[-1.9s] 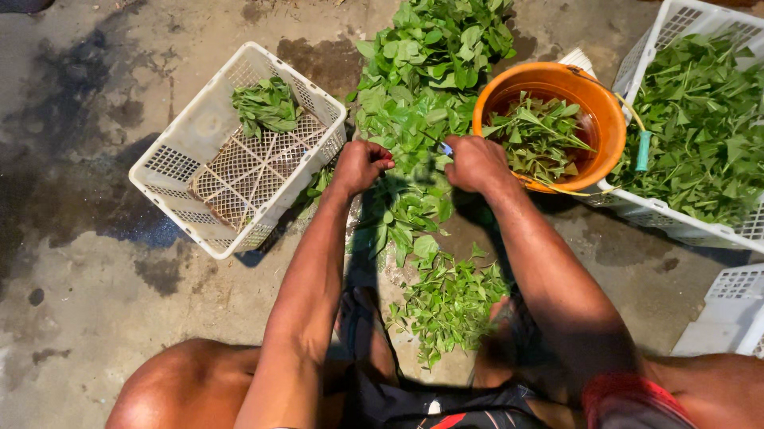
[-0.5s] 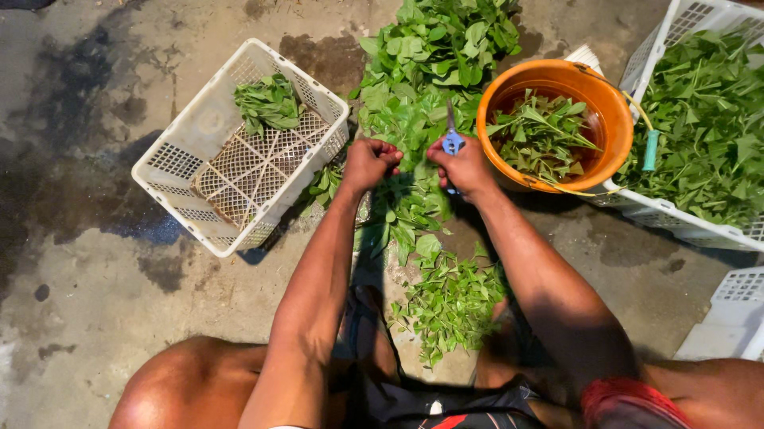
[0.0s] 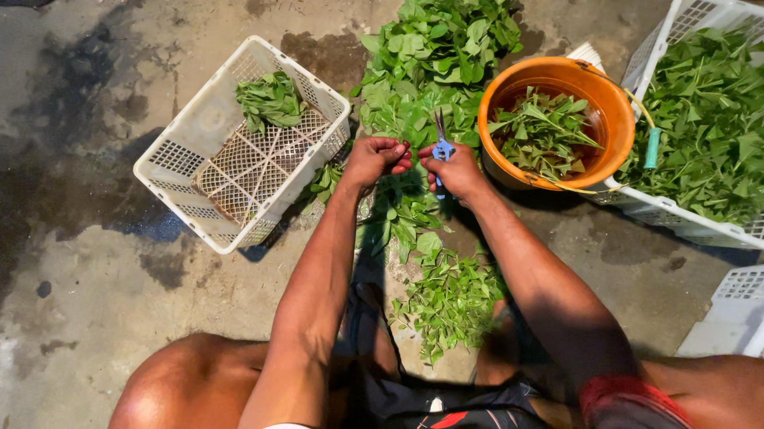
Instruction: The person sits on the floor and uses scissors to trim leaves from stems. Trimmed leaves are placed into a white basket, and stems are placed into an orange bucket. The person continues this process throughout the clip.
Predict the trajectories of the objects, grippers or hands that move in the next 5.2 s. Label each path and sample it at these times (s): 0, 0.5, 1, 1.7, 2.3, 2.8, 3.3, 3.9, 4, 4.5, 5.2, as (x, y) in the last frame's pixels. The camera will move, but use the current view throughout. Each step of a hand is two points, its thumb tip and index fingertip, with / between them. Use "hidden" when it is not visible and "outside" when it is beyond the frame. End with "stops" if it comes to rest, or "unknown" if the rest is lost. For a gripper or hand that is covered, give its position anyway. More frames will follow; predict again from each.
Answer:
blue-handled scissors: (442, 149) (440, 148) (461, 167) (439, 201) (441, 149) (452, 132) (435, 150) (434, 140) (437, 141) (434, 150) (459, 153)
green leafy sprig: hidden hidden hidden (393, 193) (398, 153) (414, 167) (405, 129) (410, 128) (411, 128) (412, 136) hidden
left hand: (401, 147)/(405, 147) (411, 152)/(417, 148) (379, 169)/(383, 163) (378, 182)/(375, 177) (386, 143)/(388, 139) (413, 155)/(416, 156) (385, 118)/(393, 117) (391, 124)/(398, 123) (390, 121)/(395, 124) (396, 129)/(399, 136) (408, 189)/(411, 183)
right hand: (422, 161)/(420, 156) (420, 156)/(421, 160) (447, 185)/(444, 186) (435, 221)/(437, 220) (422, 163)/(423, 153) (427, 142)/(435, 136) (424, 160)/(426, 139) (425, 150)/(428, 142) (430, 154)/(434, 145) (430, 164)/(436, 139) (450, 169)/(456, 161)

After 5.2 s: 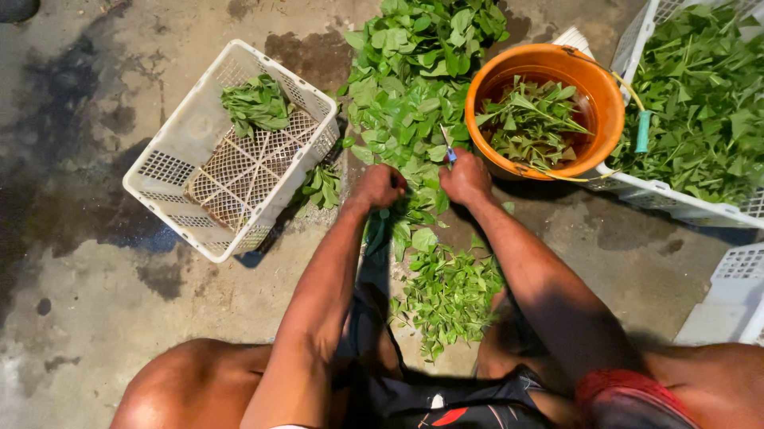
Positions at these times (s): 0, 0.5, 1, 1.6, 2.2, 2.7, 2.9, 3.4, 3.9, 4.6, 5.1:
blue-handled scissors: (450, 153) (448, 157) (434, 164) (416, 150) (428, 150) (430, 143) (430, 146) (433, 143) (407, 164) (448, 142) (450, 160)
green leafy sprig: hidden hidden (385, 122) (392, 130) (395, 123) (400, 128) (400, 129) (404, 131) (393, 126) (410, 155) hidden
left hand: (401, 192)/(404, 185) (395, 181)/(393, 179) (366, 117)/(370, 116) (370, 118)/(375, 115) (368, 113)/(372, 119) (379, 121)/(382, 132) (380, 121)/(378, 132) (388, 124)/(388, 131) (381, 121)/(384, 114) (396, 151)/(399, 153) (398, 207)/(404, 203)
right hand: (442, 170)/(448, 161) (442, 173)/(448, 164) (424, 177)/(428, 166) (403, 171)/(404, 151) (425, 165)/(429, 138) (431, 158)/(435, 141) (430, 164)/(435, 141) (431, 159)/(434, 144) (395, 183)/(392, 163) (430, 156)/(431, 147) (440, 175)/(440, 168)

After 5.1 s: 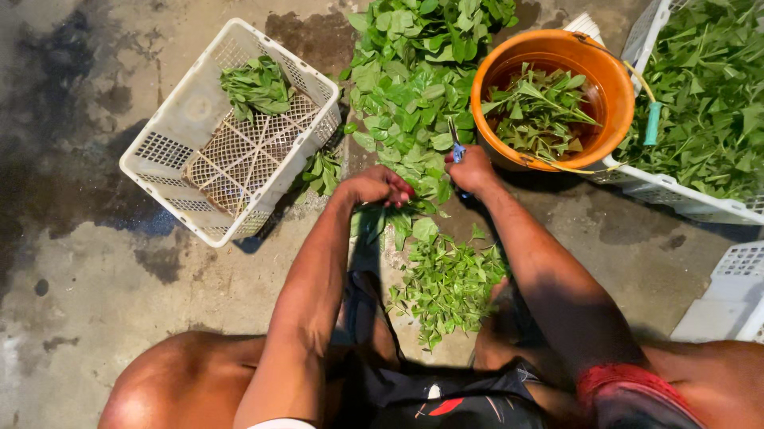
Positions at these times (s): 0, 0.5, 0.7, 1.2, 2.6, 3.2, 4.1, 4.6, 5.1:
blue-handled scissors: (457, 151) (447, 165) (446, 165) (442, 169) (433, 132) (436, 131) (427, 140) stops
large green leafy sprig: hidden (404, 198) (400, 195) (399, 148) (406, 122) (399, 122) (403, 135) stops
left hand: (404, 198)/(410, 195) (386, 187)/(383, 180) (381, 190)/(381, 185) (368, 138)/(370, 143) (383, 126)/(385, 129) (373, 121)/(375, 128) (382, 133)/(383, 137) (382, 129)/(382, 136) (384, 137)/(388, 136)
right hand: (447, 167)/(447, 160) (441, 179)/(443, 172) (440, 180)/(442, 173) (437, 184)/(439, 175) (436, 151)/(433, 127) (438, 153)/(435, 126) (425, 162)/(424, 133) (437, 157)/(432, 135) (438, 157)/(432, 138)

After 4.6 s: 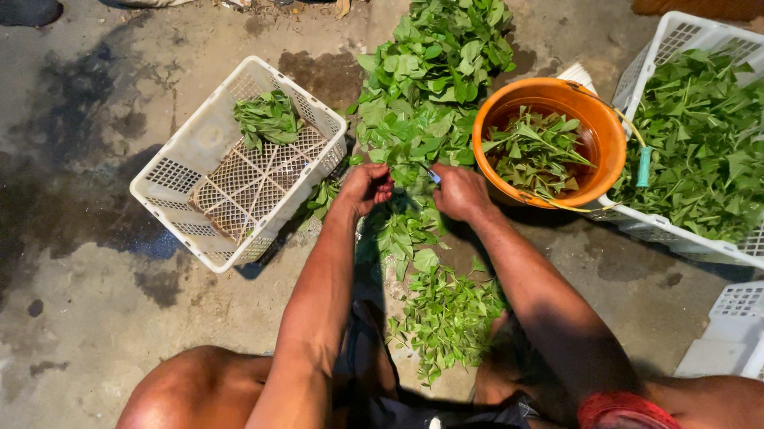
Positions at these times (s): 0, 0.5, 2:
large green leafy sprig: (407, 175) (406, 175) (400, 161)
left hand: (387, 165)/(387, 171) (388, 171)/(392, 170) (374, 150)/(378, 154)
right hand: (439, 193)/(435, 173) (440, 193)/(435, 175) (424, 202)/(426, 185)

